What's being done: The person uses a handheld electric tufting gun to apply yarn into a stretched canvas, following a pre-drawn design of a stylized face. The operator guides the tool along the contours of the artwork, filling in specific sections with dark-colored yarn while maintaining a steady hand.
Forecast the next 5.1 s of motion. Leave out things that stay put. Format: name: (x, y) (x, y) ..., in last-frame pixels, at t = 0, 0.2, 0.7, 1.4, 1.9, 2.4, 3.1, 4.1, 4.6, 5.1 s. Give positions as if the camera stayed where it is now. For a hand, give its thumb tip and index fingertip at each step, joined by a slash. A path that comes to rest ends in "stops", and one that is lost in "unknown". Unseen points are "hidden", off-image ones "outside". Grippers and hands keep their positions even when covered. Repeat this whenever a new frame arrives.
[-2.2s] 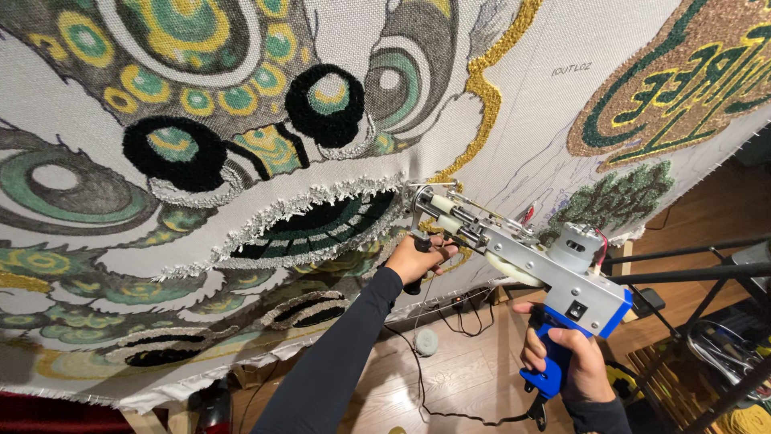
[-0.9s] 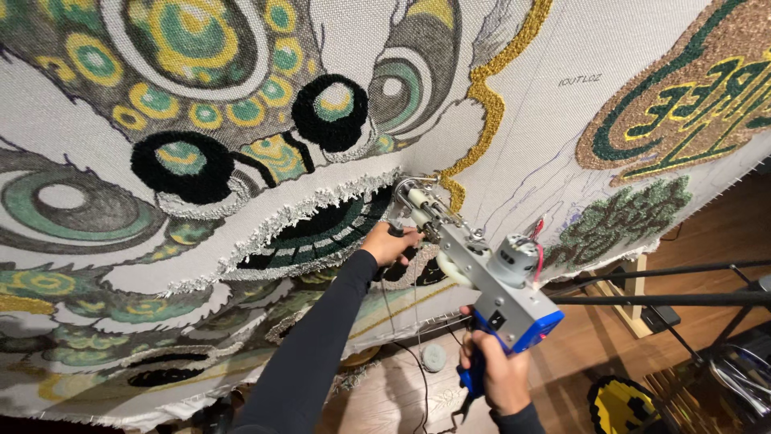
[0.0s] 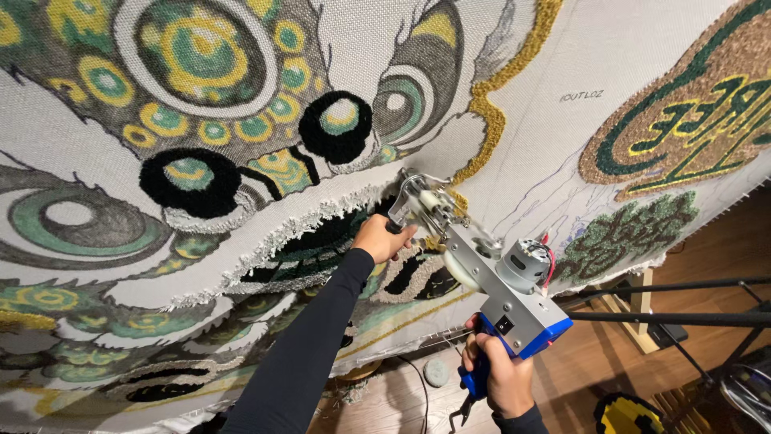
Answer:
blue and silver tufting gun: (492, 280) (501, 280) (560, 280) (551, 294) (552, 296) (561, 300) (554, 291) (503, 277) (516, 279) (570, 293)
left hand: (417, 227)/(403, 236) (422, 229)/(408, 238) (461, 251)/(464, 245) (460, 271)/(455, 262) (463, 273)/(457, 265) (458, 274)/(460, 278) (452, 274)/(457, 273) (428, 231)/(423, 238) (434, 234)/(428, 223) (468, 260)/(469, 259)
right hand: (483, 337)/(474, 327) (491, 335)/(477, 320) (581, 356)/(538, 323) (570, 370)/(530, 340) (571, 369)/(531, 340) (582, 372)/(540, 343) (574, 364)/(533, 336) (503, 335)/(491, 323) (517, 341)/(495, 316) (590, 372)/(544, 338)

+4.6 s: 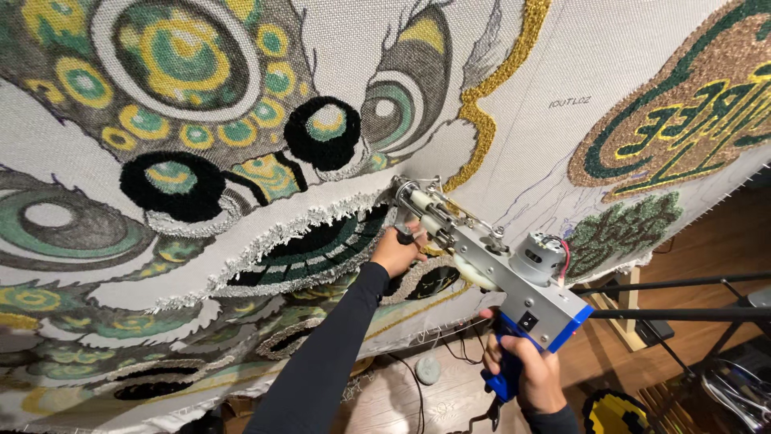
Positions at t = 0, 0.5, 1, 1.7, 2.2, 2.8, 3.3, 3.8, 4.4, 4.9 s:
blue and silver tufting gun: (507, 278) (560, 292) (549, 297) (536, 293) (555, 296) (551, 293) (537, 284) (485, 282) (495, 277) (547, 287)
left hand: (426, 234)/(420, 222) (460, 260)/(461, 258) (460, 273)/(454, 272) (450, 267)/(449, 259) (453, 272)/(455, 277) (451, 269)/(449, 281) (435, 260)/(440, 259) (418, 238)/(420, 242) (424, 232)/(422, 232) (448, 254)/(449, 248)
right hand: (508, 341)/(487, 316) (581, 371)/(536, 337) (567, 373)/(526, 344) (551, 363)/(519, 335) (580, 368)/(536, 341) (574, 367)/(532, 339) (553, 353)/(515, 328) (488, 340)/(483, 329) (493, 341)/(483, 325) (569, 366)/(526, 327)

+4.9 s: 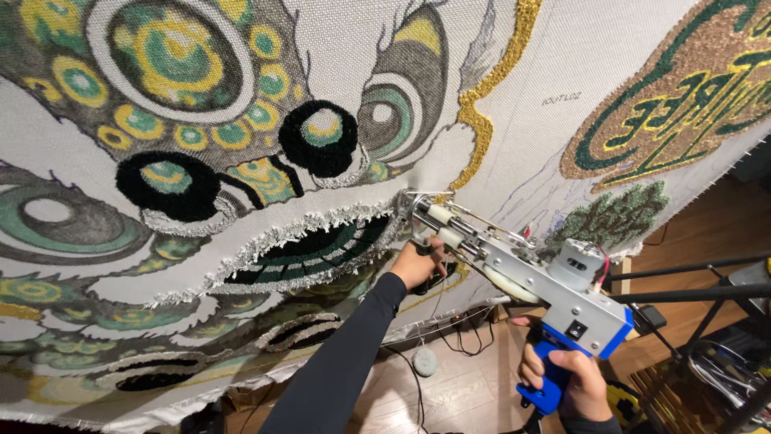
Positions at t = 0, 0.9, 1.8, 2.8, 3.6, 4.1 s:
blue and silver tufting gun: (540, 281) (534, 292) (481, 277) (526, 279) (548, 303) (533, 300)
left hand: (443, 251)/(444, 245) (450, 269)/(444, 262) (413, 236)/(411, 241) (436, 245)/(436, 231) (458, 275)/(456, 267) (450, 277)/(447, 275)
right hand: (561, 357)/(520, 320) (554, 365)/(515, 332) (477, 332)/(466, 321) (535, 347)/(502, 316) (563, 381)/(522, 344) (547, 373)/(509, 341)

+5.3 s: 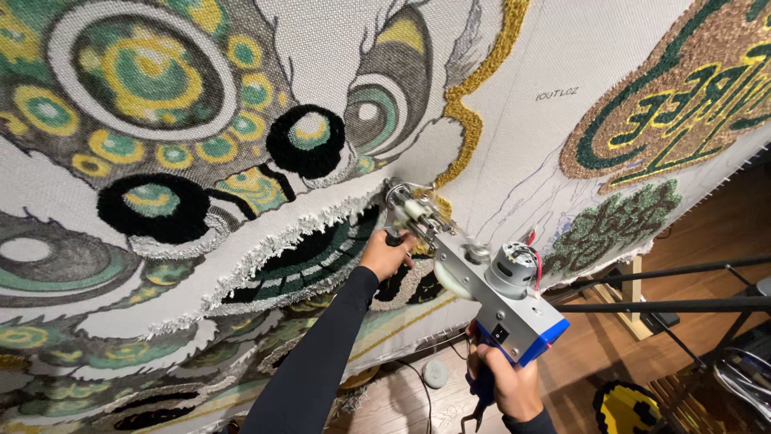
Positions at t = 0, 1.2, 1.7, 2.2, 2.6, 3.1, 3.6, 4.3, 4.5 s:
blue and silver tufting gun: (485, 287) (556, 315) (541, 308) (506, 293) (485, 292) (496, 285) (538, 290) (574, 305) (556, 309)
left hand: (415, 240)/(412, 236) (455, 277)/(459, 275) (449, 281)/(450, 269) (427, 260)/(428, 253) (416, 246)/(414, 247) (421, 237)/(420, 232) (447, 257)/(447, 249) (467, 268)/(468, 266) (458, 276)/(460, 270)
right hand: (483, 349)/(474, 334) (574, 398)/(530, 358) (559, 385)/(519, 351) (508, 361)/(486, 333) (482, 354)/(471, 337) (493, 350)/(477, 331) (556, 370)/(515, 334) (597, 395)/(547, 352) (578, 394)/(533, 356)

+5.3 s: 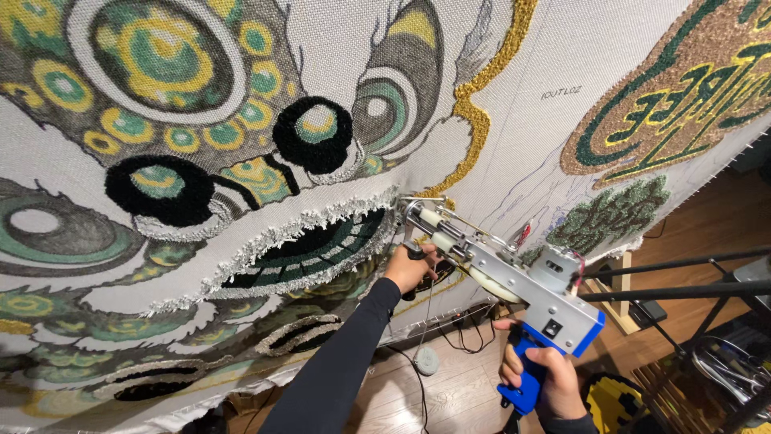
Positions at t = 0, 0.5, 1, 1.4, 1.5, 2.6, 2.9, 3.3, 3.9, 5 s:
blue and silver tufting gun: (522, 281) (485, 276) (492, 274) (521, 275) (529, 277) (534, 294) (533, 292) (503, 282) (490, 273) (566, 294)
left hand: (435, 258)/(436, 251) (417, 233)/(412, 239) (417, 223)/(411, 233) (436, 243)/(429, 232) (436, 247)/(434, 239) (442, 269)/(440, 265) (442, 265)/(440, 261) (428, 247)/(422, 243) (421, 230)/(416, 234) (463, 255)/(465, 252)
right hand: (534, 353)/(499, 323) (485, 336)/(474, 319) (490, 332)/(476, 316) (529, 345)/(498, 310) (545, 349)/(507, 314) (553, 367)/(514, 335) (551, 364)/(513, 332) (508, 347)/(486, 319) (489, 334)/(475, 317) (585, 381)/(540, 337)

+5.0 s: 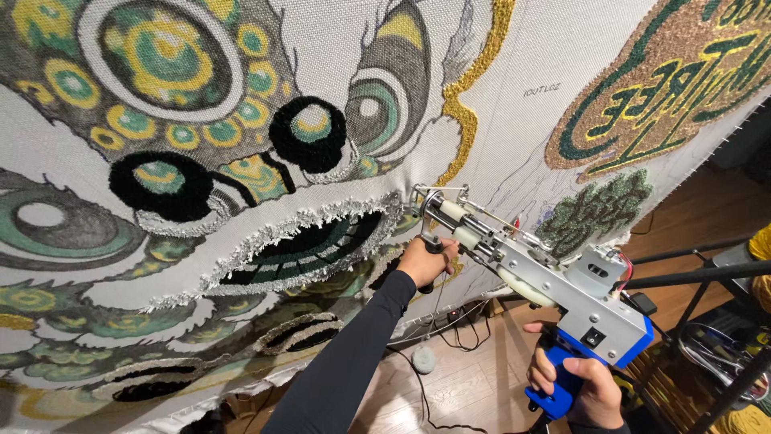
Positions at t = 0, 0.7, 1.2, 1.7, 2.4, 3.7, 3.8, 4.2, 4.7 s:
blue and silver tufting gun: (554, 285) (527, 284) (498, 273) (484, 268) (527, 271) (536, 297) (538, 294) (530, 289) (498, 273)
left hand: (455, 250)/(456, 248) (438, 262)/(438, 254) (422, 243)/(422, 240) (413, 227)/(411, 223) (440, 239)/(437, 236) (443, 269)/(443, 258) (442, 270)/(442, 256) (441, 261)/(438, 253) (422, 243)/(423, 243)
right hand: (574, 366)/(531, 326) (545, 357)/(508, 326) (503, 337)/(481, 311) (482, 326)/(466, 312) (539, 343)/(504, 310) (556, 370)/(514, 338) (556, 367)/(517, 336) (549, 361)/(509, 331) (506, 337)/(484, 310)

